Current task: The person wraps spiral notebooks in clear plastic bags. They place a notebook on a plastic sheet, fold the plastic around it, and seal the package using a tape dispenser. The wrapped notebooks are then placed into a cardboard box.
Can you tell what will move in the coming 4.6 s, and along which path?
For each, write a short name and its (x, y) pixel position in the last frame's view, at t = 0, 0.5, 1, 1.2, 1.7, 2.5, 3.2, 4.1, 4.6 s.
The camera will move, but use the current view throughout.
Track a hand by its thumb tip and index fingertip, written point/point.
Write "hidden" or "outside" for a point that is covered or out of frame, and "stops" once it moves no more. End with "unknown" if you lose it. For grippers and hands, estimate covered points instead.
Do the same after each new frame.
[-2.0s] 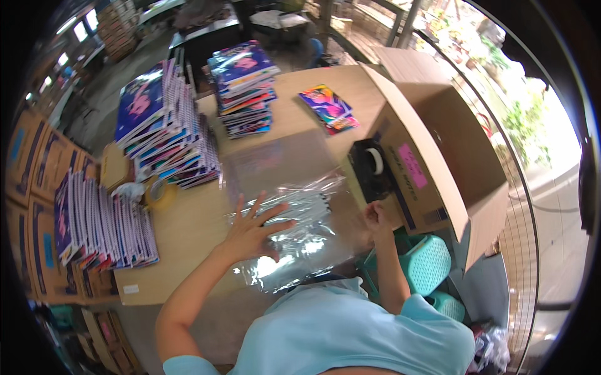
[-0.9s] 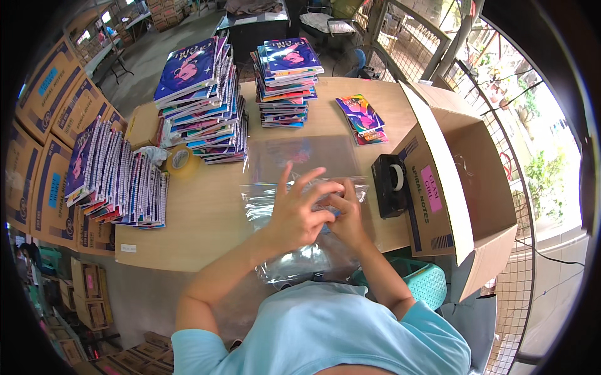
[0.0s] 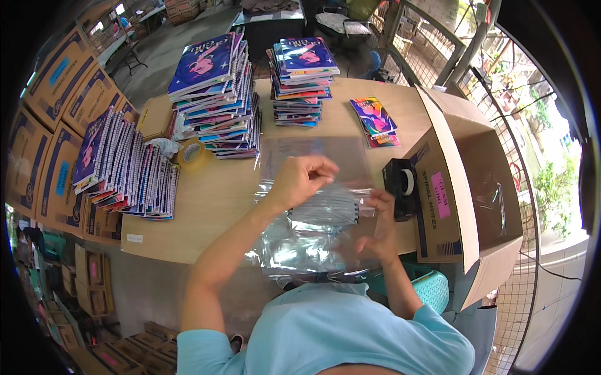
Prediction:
plastic-wrapped bundle of spiral notebooks: (324, 212) (325, 211) (326, 209) (326, 207) (324, 205) (324, 209) (329, 203) stops
left hand: (323, 188)/(325, 154) (313, 224)/(307, 204) (313, 204)/(304, 204) (313, 203)/(302, 201) (311, 203)/(312, 198) (313, 205)/(308, 206) (316, 218)/(324, 191) (318, 215)/(323, 185) (321, 217)/(327, 186)
right hand: (349, 245)/(366, 204) (338, 210)/(346, 207) (339, 203)/(346, 201) (339, 200)/(347, 199) (347, 201)/(338, 186) (330, 220)/(328, 217) (336, 227)/(326, 217) (408, 219)/(406, 222) (330, 219)/(332, 224)

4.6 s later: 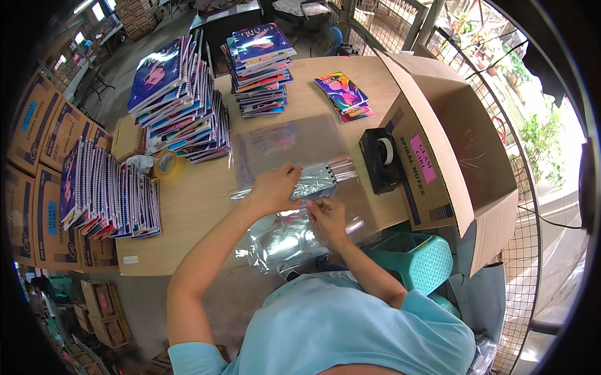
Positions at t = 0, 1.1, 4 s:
plastic-wrapped bundle of spiral notebooks: (308, 186) (388, 214) hidden
left hand: (297, 203)/(297, 170) (270, 232)/(272, 207) (280, 218)/(271, 199)
right hand: (308, 203)/(311, 208) (409, 279)/(460, 222) unknown

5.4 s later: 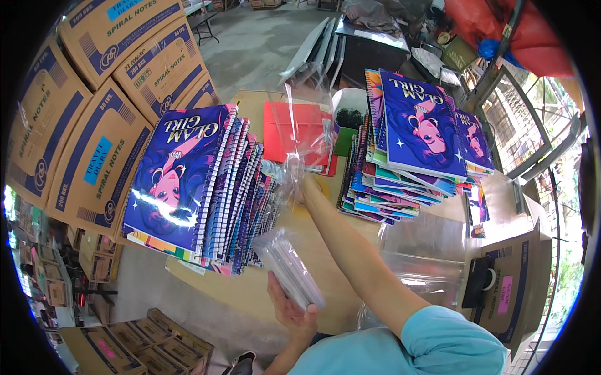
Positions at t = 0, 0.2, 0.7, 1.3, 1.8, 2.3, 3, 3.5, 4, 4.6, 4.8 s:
clear plastic sheet: (302, 131) (330, 205) (399, 285) (434, 295) (434, 302) (421, 301) (439, 287) (442, 281) stops
bundle of spiral notebooks with blue-pink back cover: (472, 139) (472, 139) (472, 139) (472, 139) (472, 139) (472, 139) (472, 139) (472, 139) (469, 143) (506, 163) (514, 217)
white packet of labels: (289, 270) (285, 188) (318, 139) (310, 148) stops
left hand: (314, 302)/(270, 273) (325, 228)/(263, 191) (335, 152)/(317, 124) (404, 301)/(417, 280) (379, 337)/(404, 307) (366, 336)/(390, 322) (415, 258)/(423, 239) (431, 194)/(422, 188) (440, 123)/(429, 132) (501, 169)/(485, 151) (508, 251)/(493, 206)
right hand: (292, 169)/(288, 169) (316, 224)/(312, 217) (413, 296)/(414, 290) (426, 326)/(426, 323) (415, 332)/(424, 313) (414, 345)/(424, 326) (440, 267)/(448, 251) (449, 232)/(457, 229) (475, 141)/(468, 147) (505, 166)/(492, 162) (503, 229)/(487, 215)

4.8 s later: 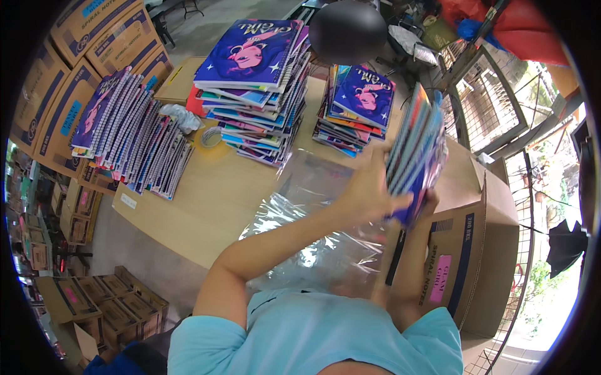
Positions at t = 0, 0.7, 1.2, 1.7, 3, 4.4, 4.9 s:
clear plastic sheet: (310, 239) (310, 239) (310, 239) (310, 239) (310, 239) (311, 275) (312, 288)
bundle of spiral notebooks with blue-pink back cover: (416, 155) (338, 261) (334, 248) (337, 243) (331, 248) stops
left hand: (412, 203)/(387, 143) (320, 270)/(313, 235) (317, 260)/(308, 207) (321, 258)/(310, 206) (304, 247)/(310, 249) (291, 283)/(292, 279) (278, 286)/(289, 283)
right hand: (427, 186)/(407, 169) (347, 286)/(391, 244) (337, 265)/(366, 228) (337, 260)/(362, 235) (331, 220)/(343, 211) (315, 295)/(318, 285) (358, 314)/(357, 305)

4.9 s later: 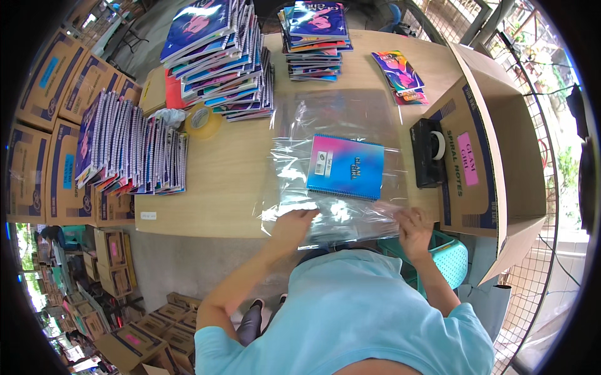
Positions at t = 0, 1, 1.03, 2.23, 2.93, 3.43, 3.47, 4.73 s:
clear plastic sheet: (333, 192) (344, 173) (344, 173) (344, 165) (339, 164) (339, 166) (340, 167) (343, 162)
left hand: (310, 225)/(320, 218) (286, 158)/(292, 168) (286, 160)/(289, 167) (363, 213)/(361, 184) (362, 207)/(361, 182) (358, 204)/(353, 180) (358, 204)/(351, 179) (332, 207)/(339, 191)
right hand: (401, 225)/(396, 215) (410, 176)/(411, 176) (410, 176)/(411, 177) (397, 145)/(399, 139) (357, 161)/(347, 154) (347, 176)/(341, 172) (347, 177)/(342, 173) (342, 193)/(343, 173)

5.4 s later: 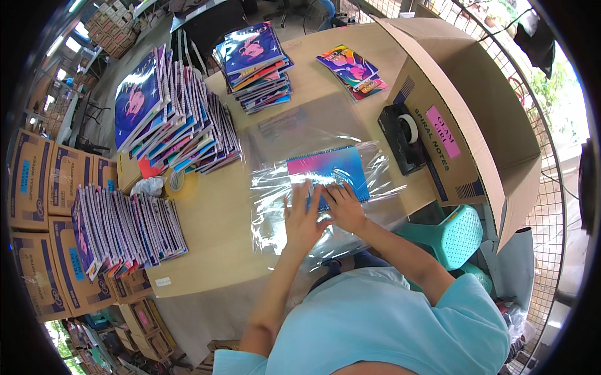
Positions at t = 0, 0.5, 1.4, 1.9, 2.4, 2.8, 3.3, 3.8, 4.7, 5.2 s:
clear plastic sheet: (324, 180) (326, 181) (325, 182) (322, 183) (323, 182) (322, 182) (322, 185) (322, 194) (328, 204) (321, 206)
bundle of spiral notebooks with blue-pink back cover: (328, 177) (328, 177) (326, 180) (326, 180) (328, 181) (327, 180) (330, 182) (325, 196) (331, 215) (326, 217)
left hand: (314, 213)/(307, 193) (324, 210)/(321, 187) (322, 212)/(320, 192) (322, 212)/(319, 192) (326, 211)/(322, 192) (328, 212)/(325, 192) (304, 240)/(299, 231) (342, 229)/(293, 217) (338, 175)/(346, 168) (315, 172)/(322, 149)
right hand: (328, 211)/(323, 187) (330, 210)/(325, 189) (425, 158)/(425, 161) (308, 167)/(312, 169) (332, 184)/(336, 185) (339, 195)/(358, 189) (316, 177)/(321, 153) (341, 204)/(341, 167) (384, 217)/(380, 214) (385, 200)/(378, 194)

